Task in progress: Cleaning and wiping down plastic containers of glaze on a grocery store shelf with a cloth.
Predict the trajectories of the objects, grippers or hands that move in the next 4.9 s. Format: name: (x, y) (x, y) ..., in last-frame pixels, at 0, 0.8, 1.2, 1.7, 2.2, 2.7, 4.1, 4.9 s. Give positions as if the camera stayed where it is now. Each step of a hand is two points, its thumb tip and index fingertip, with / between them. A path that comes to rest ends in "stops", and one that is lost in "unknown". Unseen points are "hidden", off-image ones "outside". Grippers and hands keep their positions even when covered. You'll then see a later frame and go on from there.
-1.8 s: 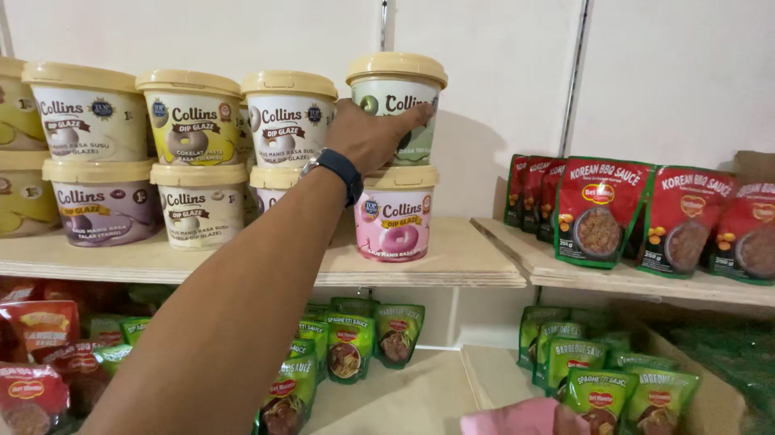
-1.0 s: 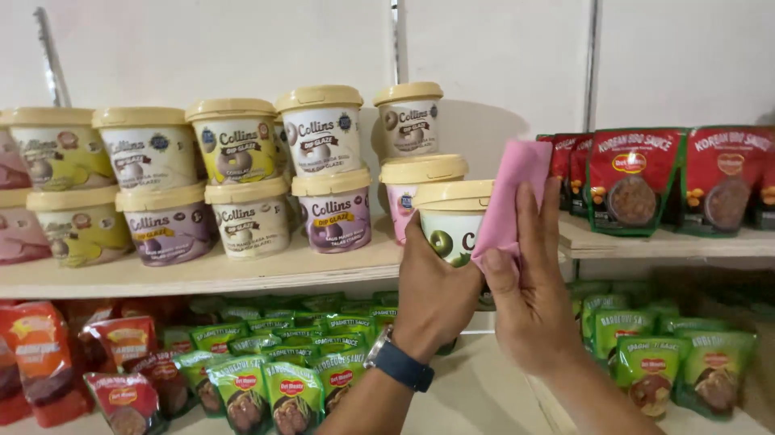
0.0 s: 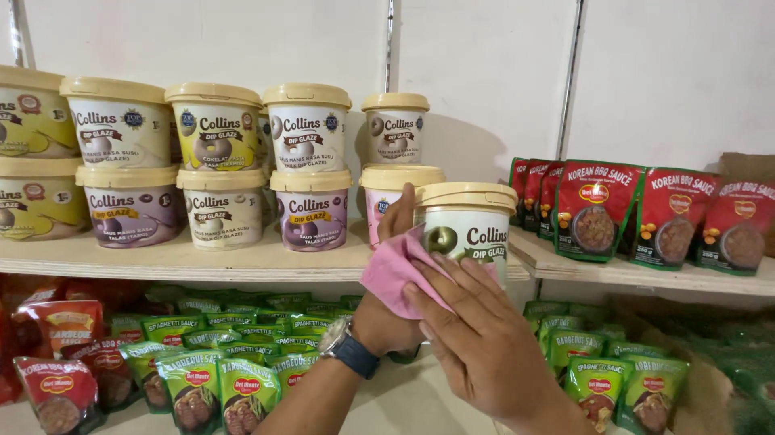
green Collins glaze tub: (465, 236) (474, 232) (456, 237) (458, 225) (450, 238) (483, 246) (458, 245) (455, 267)
pink cloth: (406, 273) (482, 238) (513, 224) (519, 232) (527, 232) (565, 240) (515, 248) (488, 159)
left hand: (440, 271)/(396, 190) (431, 272)/(436, 219) (471, 281)/(451, 223) (466, 264)/(435, 209) (435, 273)/(426, 216) (482, 287)/(430, 212) (472, 286)/(444, 233) (476, 312)/(420, 234)
right hand: (429, 319)/(416, 273) (462, 289)/(476, 241) (487, 276)/(500, 227) (490, 270)/(519, 200) (530, 242)/(486, 229) (561, 255)/(524, 218) (498, 268)/(493, 262) (484, 154)/(468, 169)

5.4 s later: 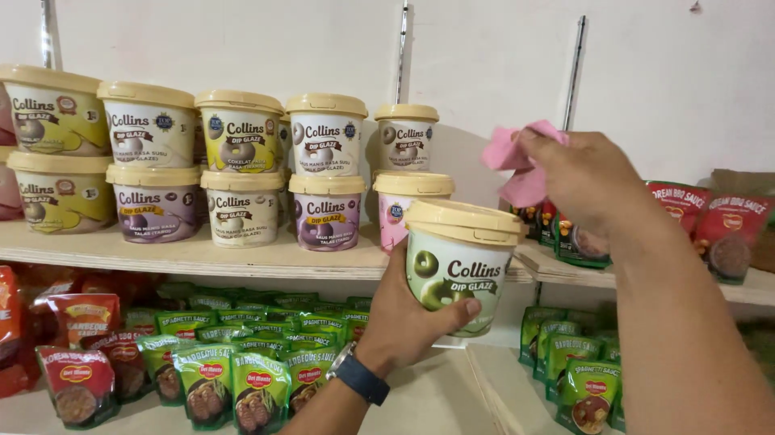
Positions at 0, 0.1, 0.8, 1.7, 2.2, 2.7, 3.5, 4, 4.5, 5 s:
green Collins glaze tub: (459, 268) (466, 264) (428, 242) (483, 247) (462, 241) (494, 264) (527, 242) (509, 190) (491, 202) (489, 198)
pink cloth: (523, 162) (468, 181) (500, 181) (520, 280) (519, 308) (493, 294) (441, 267) (420, 289) stops
left hand: (474, 308)/(431, 235) (479, 314)/(432, 234) (451, 257)/(447, 242) (468, 265)/(446, 230) (472, 268)/(417, 221) (458, 290)/(452, 238) (496, 270)/(444, 207) (436, 274)/(407, 232) (432, 279)/(410, 237) (436, 280)/(411, 240)
right hand: (519, 144)/(503, 174) (478, 169)/(469, 194) (486, 229)/(479, 172) (496, 272)/(488, 249) (527, 321)/(516, 315) (547, 229)/(478, 221) (505, 237)/(516, 230) (480, 193)/(502, 197) (468, 219)/(499, 204) (472, 235)/(518, 177)

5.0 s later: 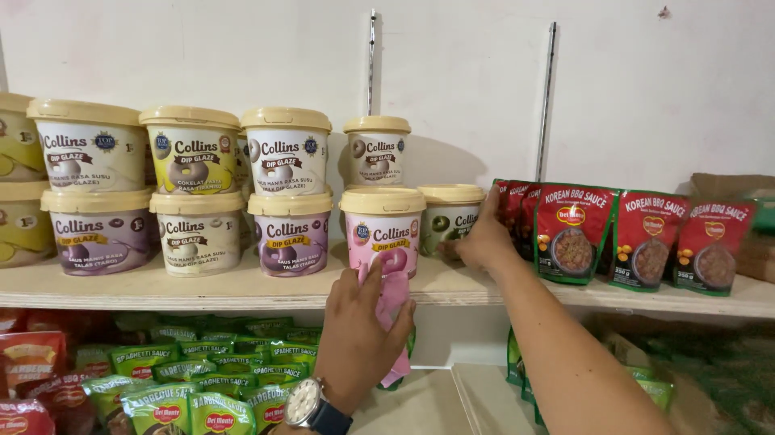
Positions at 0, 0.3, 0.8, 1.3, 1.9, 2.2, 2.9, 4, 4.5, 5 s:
green Collins glaze tub: (451, 222) (449, 208) (445, 206) (439, 199) (427, 196) stops
pink Collins glaze tub: (381, 232) (381, 232) (381, 232) (381, 232) (381, 232) (383, 225) (410, 252) (409, 252) (429, 270) (427, 277)
pink cloth: (394, 317) (392, 306) (393, 305) (390, 306) (389, 305) (388, 314) (340, 380) (432, 251) (499, 260) (493, 202)
left hand: (409, 306)/(381, 263) (407, 305)/(384, 262) (406, 306)/(387, 260) (404, 304)/(385, 262) (400, 303)/(386, 258) (378, 281)/(367, 254) (434, 292)/(395, 255) (422, 288)/(390, 256) (443, 313)/(404, 259) (444, 323)/(399, 260)
right hand: (451, 250)/(496, 187) (440, 246)/(476, 176) (441, 242)/(469, 180) (437, 234)/(467, 174) (442, 182)/(464, 170) (374, 232)/(414, 176) (402, 239)/(461, 179) (421, 268)/(455, 215) (494, 274)/(487, 250) (502, 194)/(482, 189)

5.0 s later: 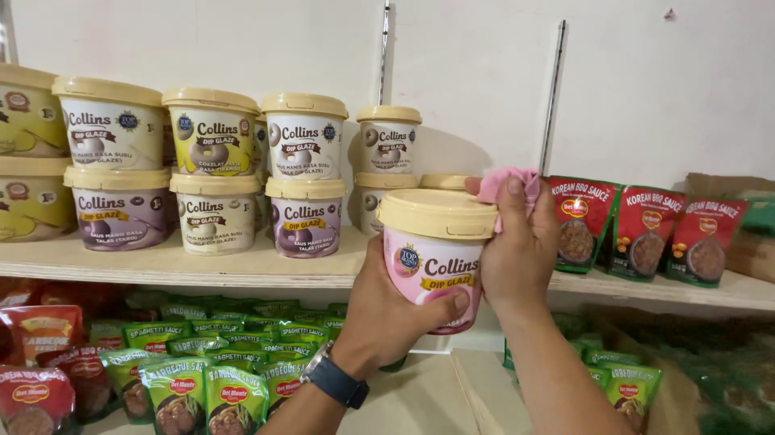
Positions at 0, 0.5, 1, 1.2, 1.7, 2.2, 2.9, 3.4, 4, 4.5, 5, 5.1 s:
pink Collins glaze tub: (437, 261) (420, 253) (427, 256) (441, 241) (416, 275) (399, 248) (416, 254) (411, 281) (425, 269) (421, 302) (409, 299) (413, 298)
pink cloth: (509, 190) (493, 231) (504, 238) (507, 240) (486, 249) (458, 260) hidden hidden hidden (472, 245) (452, 257) (471, 253)
left hand: (457, 302)/(413, 243) (439, 294)/(409, 236) (435, 304)/(415, 236) (422, 279)/(385, 208) (426, 298)/(400, 244) (411, 265)/(383, 225) (407, 282)/(376, 215) (408, 303)/(400, 248) (400, 281)/(387, 218) (431, 339)/(404, 246) (417, 343)/(389, 242) (417, 342)/(390, 242)
right hand: (518, 182)/(498, 176) (478, 257)/(489, 208) (473, 249)/(446, 237) (492, 249)/(493, 219) (487, 231)/(456, 222) (443, 288)/(456, 233) (481, 249)/(469, 220) (464, 303)/(411, 269) (408, 298)/(470, 221) (462, 267)/(443, 213) (484, 283)/(440, 259) (492, 260)/(447, 233)

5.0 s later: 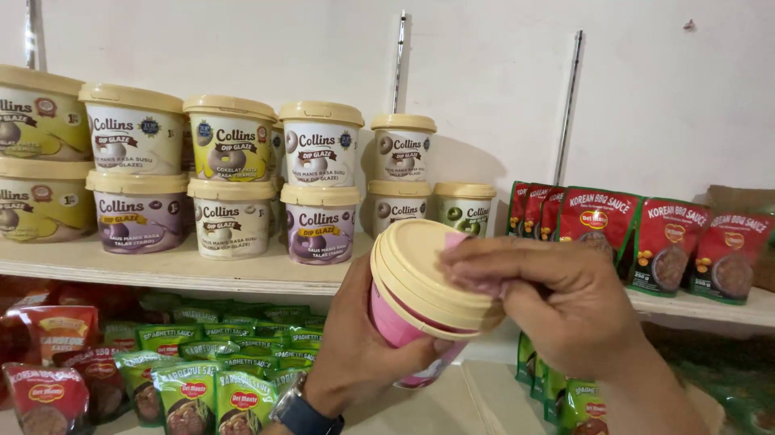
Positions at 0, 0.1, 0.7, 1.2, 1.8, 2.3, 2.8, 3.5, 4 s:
pink Collins glaze tub: (429, 304) (433, 304) (426, 313) (435, 310) (420, 296) (448, 290) (420, 297) (406, 312) (434, 295)
pink cloth: (472, 263) (490, 260) (406, 234) (508, 259) hidden hidden hidden hidden (417, 388)
left hand: (436, 350)/(408, 248) (435, 349)/(409, 247) (446, 358)/(418, 261) (435, 341)/(408, 256) (421, 311)/(400, 260) (395, 275)/(414, 276) (403, 307)/(407, 273) (341, 284)/(402, 264) (384, 270)/(410, 288)
right hand: (504, 291)/(460, 265) (512, 267)/(466, 240) (456, 292)/(395, 263) (513, 252)/(483, 250) (483, 282)/(469, 261) (493, 288)/(462, 277) (481, 275)/(450, 258) (416, 328)/(417, 263) (436, 310)/(436, 281)

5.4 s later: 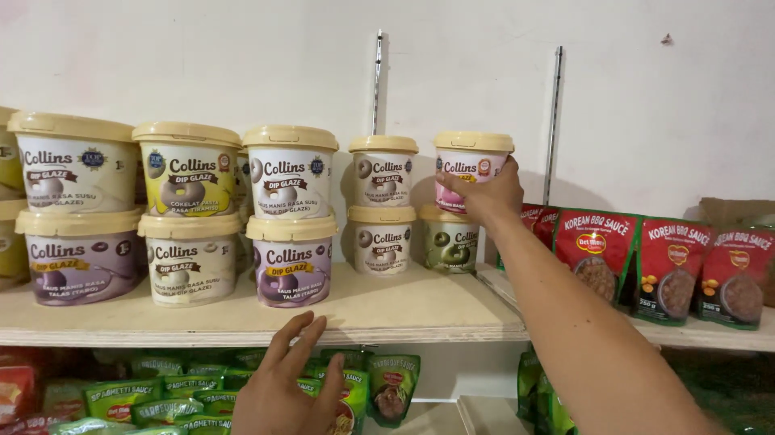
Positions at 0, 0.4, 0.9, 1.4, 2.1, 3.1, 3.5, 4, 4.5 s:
pink Collins glaze tub: (472, 173) (469, 173) (462, 172) (458, 171) (451, 171) (457, 171) stops
white Collins glaze tub: (383, 172) (383, 172) (383, 172) (383, 172) (383, 172) (378, 158) (411, 172) (408, 264) (407, 285)
left hand: (338, 367)/(325, 325) (340, 348)/(325, 325) (333, 348)/(324, 322) (336, 353)/(327, 322) (334, 355)/(325, 322) (338, 357)/(329, 317) (343, 354)/(328, 316) (367, 319)/(325, 289) (421, 296)/(370, 274)
right hand: (443, 179)/(491, 168) (441, 177)/(484, 173) (439, 175)/(484, 170) (440, 197)/(483, 175) (432, 196)/(477, 179) (361, 183)/(421, 144) (392, 200)/(435, 175) (390, 298)/(439, 250) (402, 334)/(455, 284)

